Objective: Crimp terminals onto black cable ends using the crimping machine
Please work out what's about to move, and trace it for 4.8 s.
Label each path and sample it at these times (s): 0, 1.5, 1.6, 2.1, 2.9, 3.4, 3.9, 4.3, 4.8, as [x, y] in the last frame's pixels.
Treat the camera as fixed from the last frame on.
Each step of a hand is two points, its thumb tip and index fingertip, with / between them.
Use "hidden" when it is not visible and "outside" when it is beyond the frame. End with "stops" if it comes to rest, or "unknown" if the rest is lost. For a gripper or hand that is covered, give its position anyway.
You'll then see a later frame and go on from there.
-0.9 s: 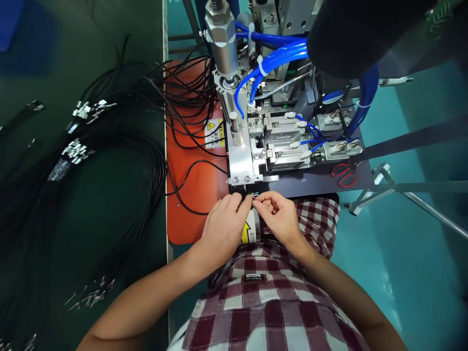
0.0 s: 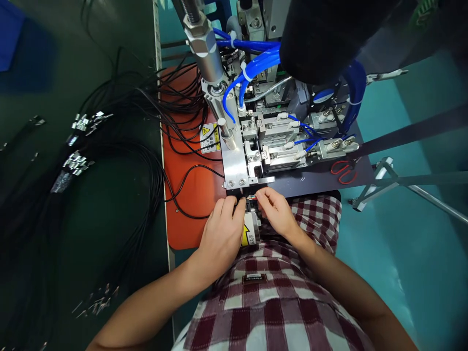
black cable: [178, 205] [171, 202] [173, 203] [182, 174] stops
black cable: hidden hidden hidden hidden [145, 213] [177, 211] [188, 229] [164, 237] [167, 232]
left hand: [239, 215]/[247, 199] [223, 227]/[223, 205] [221, 227]/[219, 205] [219, 223]/[218, 202] [151, 223]/[153, 220] [177, 212]/[184, 200] [189, 227]/[188, 220] [247, 239]/[254, 227] [257, 225]/[262, 217]
right hand: [258, 193]/[258, 203] [253, 191]/[256, 199] [253, 191]/[255, 199] [274, 191]/[267, 198] [287, 198]/[284, 207] [248, 233]/[245, 219] [259, 230]/[259, 224] [258, 234]/[259, 228] [275, 214]/[268, 219]

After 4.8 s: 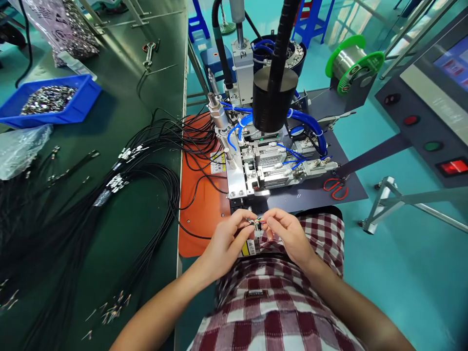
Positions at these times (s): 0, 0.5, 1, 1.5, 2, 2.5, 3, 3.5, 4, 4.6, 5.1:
left hand: [253, 226]/[257, 221] [254, 227]/[259, 219] [256, 227]/[261, 223] [257, 225]/[256, 221] [256, 224]/[254, 220] [254, 224]/[252, 219] [251, 221]/[250, 219] [253, 223]/[251, 221] [255, 223]/[251, 223] [260, 235]/[256, 232] [256, 226]/[252, 232]
right hand: [267, 217]/[263, 223] [261, 224]/[261, 226] [259, 226]/[260, 231] [262, 225]/[262, 230] [260, 227]/[259, 231] [258, 229]/[256, 232] [265, 220]/[264, 219] [254, 224]/[256, 231] [259, 222]/[258, 228] stops

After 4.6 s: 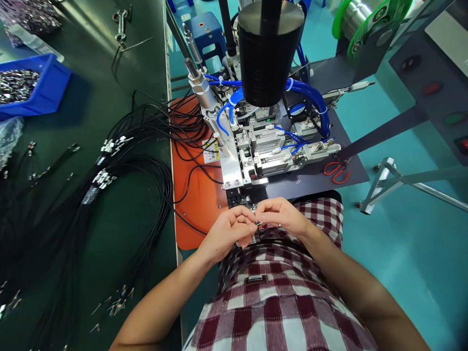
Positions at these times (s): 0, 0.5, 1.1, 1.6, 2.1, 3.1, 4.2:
left hand: [259, 226]/[255, 222] [254, 217]/[251, 222] [252, 215]/[247, 218] [250, 214]/[247, 217] [251, 215]/[249, 218] [252, 215]/[250, 220] [234, 205]/[244, 200]
right hand: [257, 218]/[259, 223] [257, 216]/[259, 221] [254, 215]/[256, 217] [252, 214]/[255, 217] [252, 214]/[255, 216] [253, 213]/[256, 219] [248, 195]/[252, 200]

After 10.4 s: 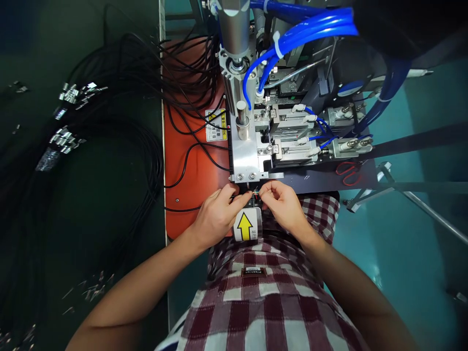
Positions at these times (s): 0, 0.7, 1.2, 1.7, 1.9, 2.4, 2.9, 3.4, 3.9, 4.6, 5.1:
left hand: [243, 202]/[251, 193] [243, 202]/[251, 194] [241, 203]/[250, 194] [242, 203]/[251, 193] [242, 203]/[251, 192] [242, 203]/[251, 193] [242, 202]/[251, 193] [241, 203]/[252, 194] [239, 204]/[252, 194] [239, 211]/[253, 194] [236, 210]/[253, 194]

